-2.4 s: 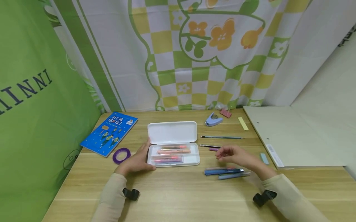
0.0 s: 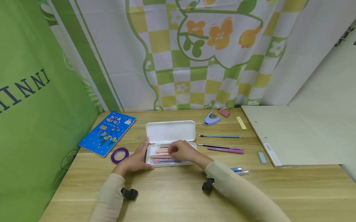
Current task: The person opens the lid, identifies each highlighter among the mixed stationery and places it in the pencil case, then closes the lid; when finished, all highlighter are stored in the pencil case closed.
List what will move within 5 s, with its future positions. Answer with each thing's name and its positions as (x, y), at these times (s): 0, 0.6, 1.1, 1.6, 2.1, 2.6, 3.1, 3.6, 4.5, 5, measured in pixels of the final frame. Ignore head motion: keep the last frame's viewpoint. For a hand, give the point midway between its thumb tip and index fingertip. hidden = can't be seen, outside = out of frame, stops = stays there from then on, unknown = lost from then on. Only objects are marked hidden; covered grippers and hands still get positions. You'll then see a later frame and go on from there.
light blue highlighter: (232, 175) (232, 175) (232, 175) (231, 174) (232, 175) (222, 174) (197, 159) (173, 149) stops
blue fountain pen: (224, 171) (224, 171) (224, 171) (224, 171) (220, 170) (216, 167) stops
right hand: (173, 154) (203, 150) (225, 169) (230, 173) (229, 174) (219, 173) (195, 157) (171, 149) (183, 139) (201, 124)

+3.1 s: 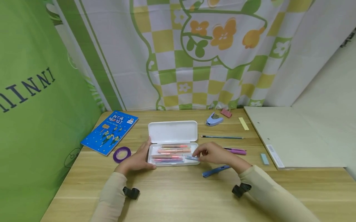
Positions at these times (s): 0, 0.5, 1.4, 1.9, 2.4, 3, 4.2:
light blue highlighter: (199, 159) (175, 149) (173, 151) (173, 151) (173, 151) (173, 151) hidden
right hand: (197, 158) (173, 149) (185, 139) (204, 125) (198, 126) (198, 139) (197, 151)

